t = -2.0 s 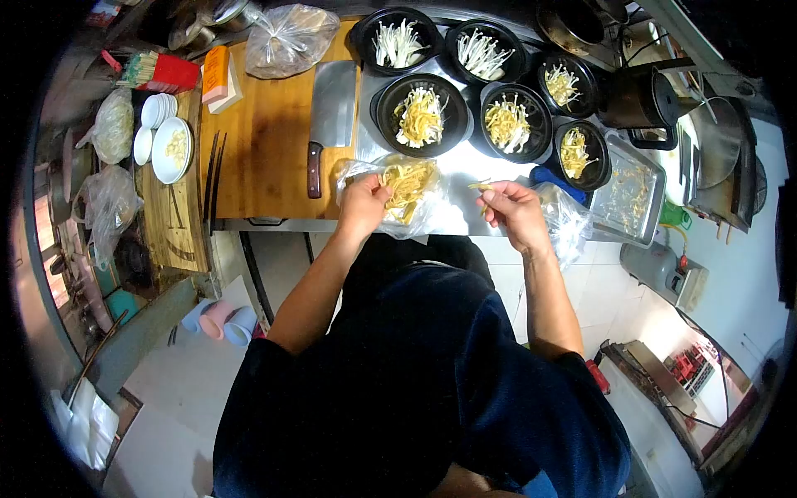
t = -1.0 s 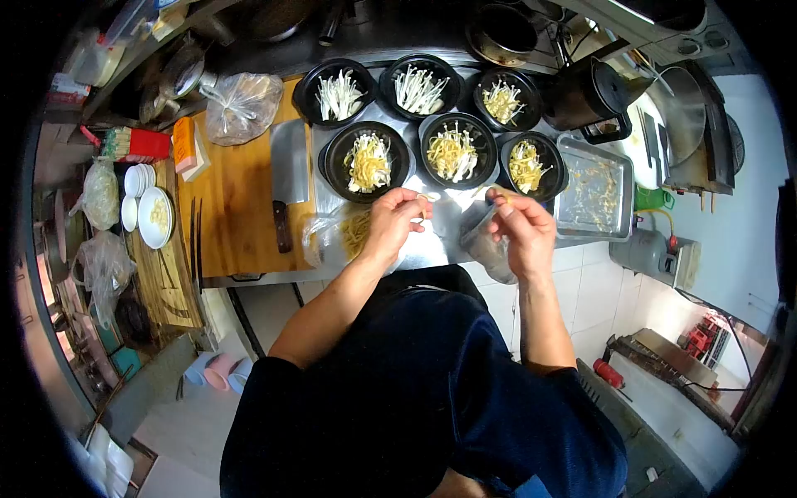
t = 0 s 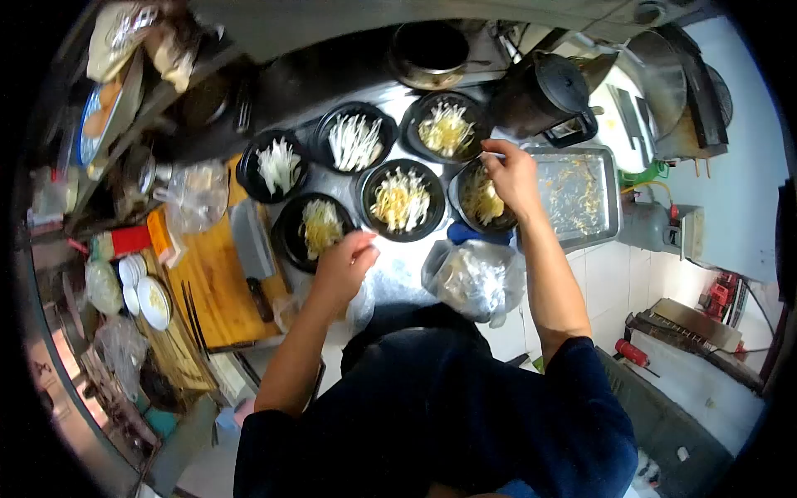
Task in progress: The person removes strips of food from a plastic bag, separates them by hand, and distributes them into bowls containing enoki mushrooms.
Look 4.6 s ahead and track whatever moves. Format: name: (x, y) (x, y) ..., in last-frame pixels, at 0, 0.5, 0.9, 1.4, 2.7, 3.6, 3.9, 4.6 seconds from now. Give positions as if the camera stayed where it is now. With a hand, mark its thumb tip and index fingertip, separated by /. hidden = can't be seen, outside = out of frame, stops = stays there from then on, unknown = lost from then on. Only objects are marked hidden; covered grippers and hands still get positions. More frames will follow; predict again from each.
clear plastic bag of yellow strips: (351, 305) (325, 302) (324, 301) (310, 308) (325, 300) (315, 318) (315, 318) (329, 301)
yellow food strip: hidden hidden hidden (329, 299) (456, 134) hidden hidden hidden
yellow food strip: hidden hidden hidden hidden hidden (321, 300) (316, 296) (283, 314)
left hand: (378, 250)/(373, 237) (318, 317)/(315, 310) (321, 307)/(321, 304) (340, 315)/(334, 298) (331, 295)/(329, 292) (305, 295)/(310, 295) (288, 295)/(297, 297) (263, 307)/(274, 307)
right hand: (486, 156)/(487, 144) (334, 309)/(335, 302) (332, 294)/(335, 287) (330, 322)/(332, 319) (471, 134)/(473, 123) (329, 303)/(323, 293) (335, 294)/(333, 288) (358, 284)/(353, 276)

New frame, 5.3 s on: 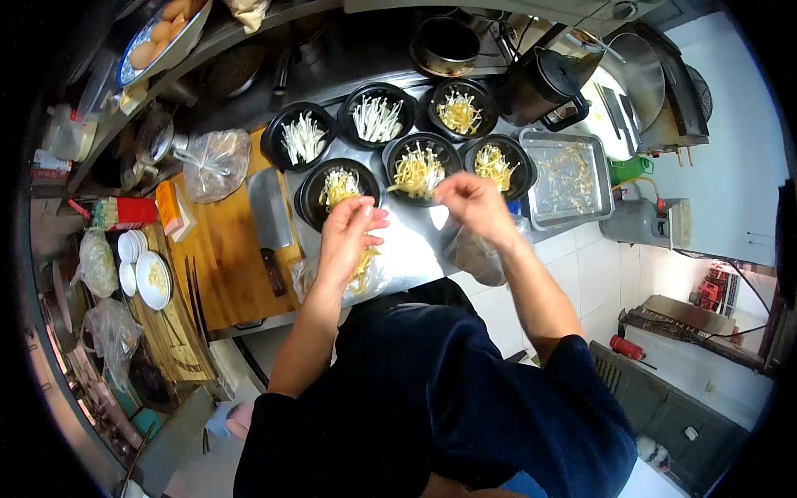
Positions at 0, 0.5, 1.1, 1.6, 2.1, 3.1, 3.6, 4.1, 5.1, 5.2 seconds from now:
yellow food strip: (412, 188) (462, 108) hidden hidden hidden hidden hidden hidden hidden hidden
yellow food strip: hidden hidden hidden (349, 253) (359, 264) (344, 262) (352, 262) (355, 263) (381, 260) (377, 257)
left hand: (365, 205)/(372, 203) (359, 273)/(357, 265) (349, 263)/(343, 252) (335, 257)/(334, 253) (356, 264)/(359, 264) (348, 266)/(350, 259) (357, 274)/(351, 259) (338, 267)/(342, 259) (361, 261)/(353, 230) (366, 254)/(366, 227)
right hand: (440, 196)/(436, 196) (475, 104)/(479, 101) (373, 250)/(366, 241) (367, 260)/(368, 258) (369, 260)/(368, 257) (378, 261)/(379, 259) (365, 273)/(363, 266) (371, 259)/(369, 254) (382, 253)/(374, 252) (380, 253)/(371, 250)

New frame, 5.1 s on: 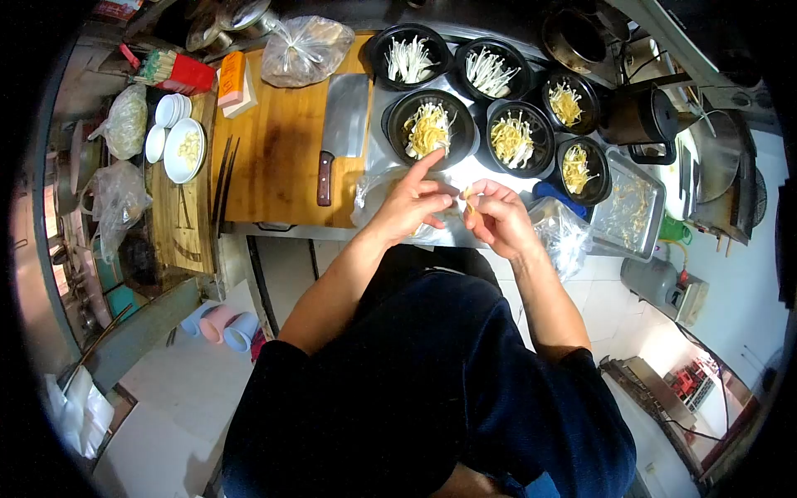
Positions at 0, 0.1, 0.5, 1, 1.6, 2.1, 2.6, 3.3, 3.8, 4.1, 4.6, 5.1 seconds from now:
clear plastic bag of yellow strips: (386, 199) (386, 199) (386, 199) (386, 199) (386, 199) (386, 199) (386, 199) (407, 198) (405, 204) stops
yellow food strip: (468, 205) (467, 200) (506, 171) (625, 51) (563, 16) hidden hidden hidden hidden hidden hidden hidden
yellow food strip: hidden hidden (420, 141) (418, 115) (408, 120) (481, 70) hidden hidden hidden hidden hidden hidden
yellow food strip: hidden hidden hidden hidden hidden hidden hidden hidden (425, 194) (425, 177) (468, 122) (502, 71)
left hand: (448, 198)/(447, 165) (457, 193)/(463, 167) (422, 143)/(431, 141) (416, 120)/(399, 133) (404, 123)/(401, 124) (479, 71)/(472, 73) (455, 97)/(449, 79) (417, 198)/(405, 190) (398, 202)/(392, 203) (394, 180)/(390, 182) (439, 128)/(439, 122) (444, 227)/(436, 211)
right hand: (474, 199)/(466, 194) (475, 197)/(467, 191) (513, 184)/(510, 167) (637, 66)/(627, 47) (571, 16)/(565, 9) (569, 104)/(568, 94) (509, 191)/(507, 180) (438, 205)/(444, 200) (441, 209)/(443, 204) (451, 204)/(453, 202) (493, 138)/(500, 130) (511, 68)/(511, 64)

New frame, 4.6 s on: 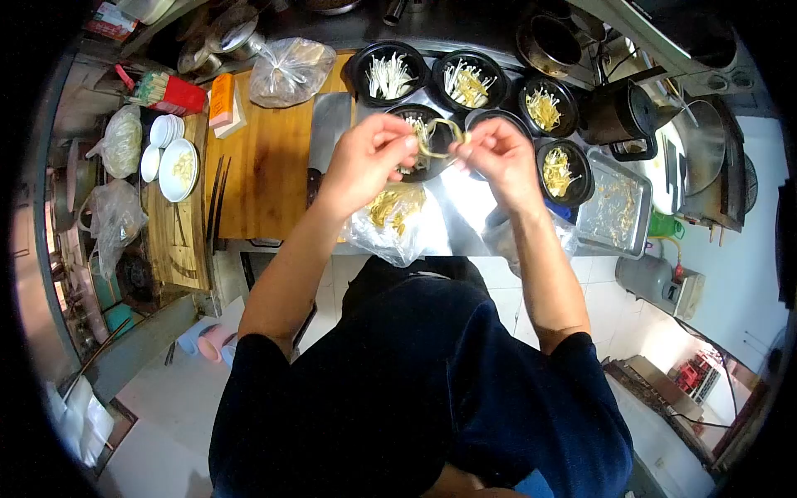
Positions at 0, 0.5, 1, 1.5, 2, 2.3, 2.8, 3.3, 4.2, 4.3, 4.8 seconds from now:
clear plastic bag of yellow strips: (395, 219) (395, 219) (380, 209) (379, 214) (387, 215) (386, 219) (379, 216) (389, 216) stops
yellow food strip: (438, 132) (476, 81) hidden hidden hidden hidden hidden hidden hidden hidden hidden
yellow food strip: hidden hidden hidden hidden hidden hidden hidden (399, 224) (418, 181) (452, 165) (478, 73)
left hand: (411, 140)/(412, 135) (426, 236)/(419, 220) (424, 262)/(423, 253) (390, 242)/(387, 237) (408, 222)/(409, 206) (400, 215)/(400, 211) (394, 210)/(393, 205) (399, 236)/(399, 227) (391, 174)/(394, 175) (406, 160)/(412, 161) (405, 219)/(409, 219)
right hand: (463, 146)/(469, 138) (484, 77)/(485, 73) (405, 222)/(403, 217) (409, 220)/(408, 215) (420, 216)/(421, 214) (433, 220)/(430, 212) (402, 239)/(408, 236) (408, 232)/(409, 229) (466, 198)/(465, 191) (491, 176)/(490, 169) (504, 78)/(499, 73)

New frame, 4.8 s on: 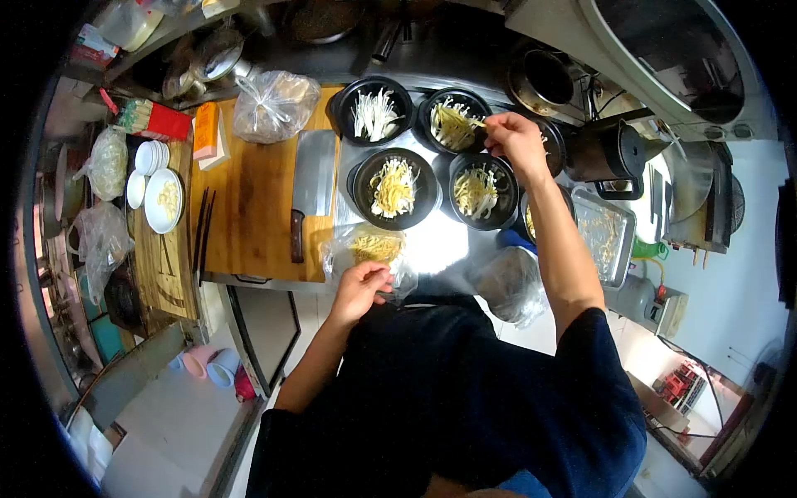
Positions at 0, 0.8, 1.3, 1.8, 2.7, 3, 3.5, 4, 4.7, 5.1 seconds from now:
clear plastic bag of yellow strips: (371, 255) (358, 257) (357, 259) (355, 260) (356, 272) (358, 265) (358, 262) (356, 260) (367, 262) (368, 258)
left hand: (387, 270)/(391, 268) (346, 291)/(338, 292) (336, 292)/(326, 291) (332, 284)/(323, 282) (339, 287)/(331, 269) (343, 292)/(339, 285) (350, 298)/(345, 288) (347, 296)/(342, 289) (362, 282)/(362, 271) (361, 282)/(362, 275)
right hand: (492, 127)/(488, 121) (360, 276)/(369, 275) (361, 281)/(356, 269) (359, 284)/(358, 279) (401, 270)/(400, 264) (375, 280)/(373, 278) (371, 267)/(379, 266) (372, 264)/(378, 265) (391, 291)/(393, 292) (396, 289)/(398, 288)

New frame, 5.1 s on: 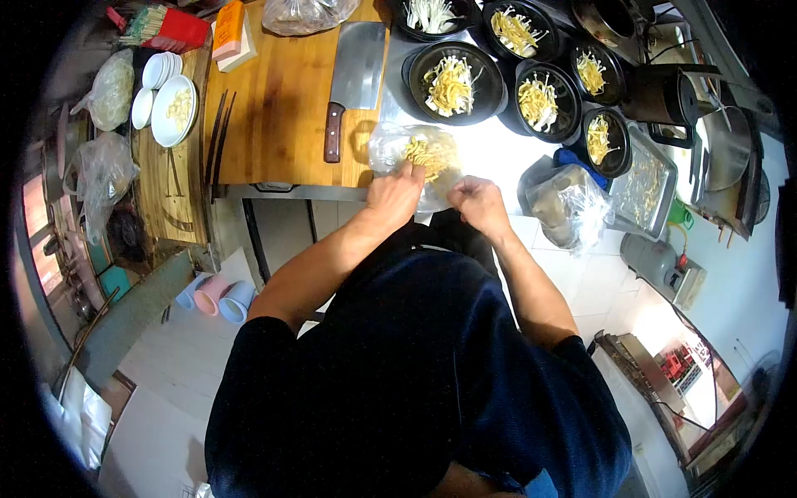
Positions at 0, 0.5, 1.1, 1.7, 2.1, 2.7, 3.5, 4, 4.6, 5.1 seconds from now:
clear plastic bag of yellow strips: (418, 159) (411, 155) (405, 171) (412, 167) (410, 164) (406, 166) (413, 162) (417, 167) stops
yellow food strip: hidden hidden hidden hidden hidden hidden (462, 148) (492, 113) (573, 46) hidden
left hand: (410, 186)/(411, 178) (414, 193)/(410, 188) (394, 196)/(382, 167) (421, 163)/(420, 156) (415, 163)/(417, 159) (394, 166)/(393, 155) (398, 158)/(388, 129) (467, 138)/(468, 132) (530, 26)/(527, 28) (481, 79)/(475, 71)
right hand: (451, 194)/(453, 195) (436, 193)/(430, 181) (430, 174)/(431, 158) (421, 172)/(428, 163) (420, 167)/(422, 167) (437, 163)/(438, 155) (477, 145)/(478, 143) (500, 125)/(498, 124) (607, 44)/(608, 48) (586, 58)/(581, 57)

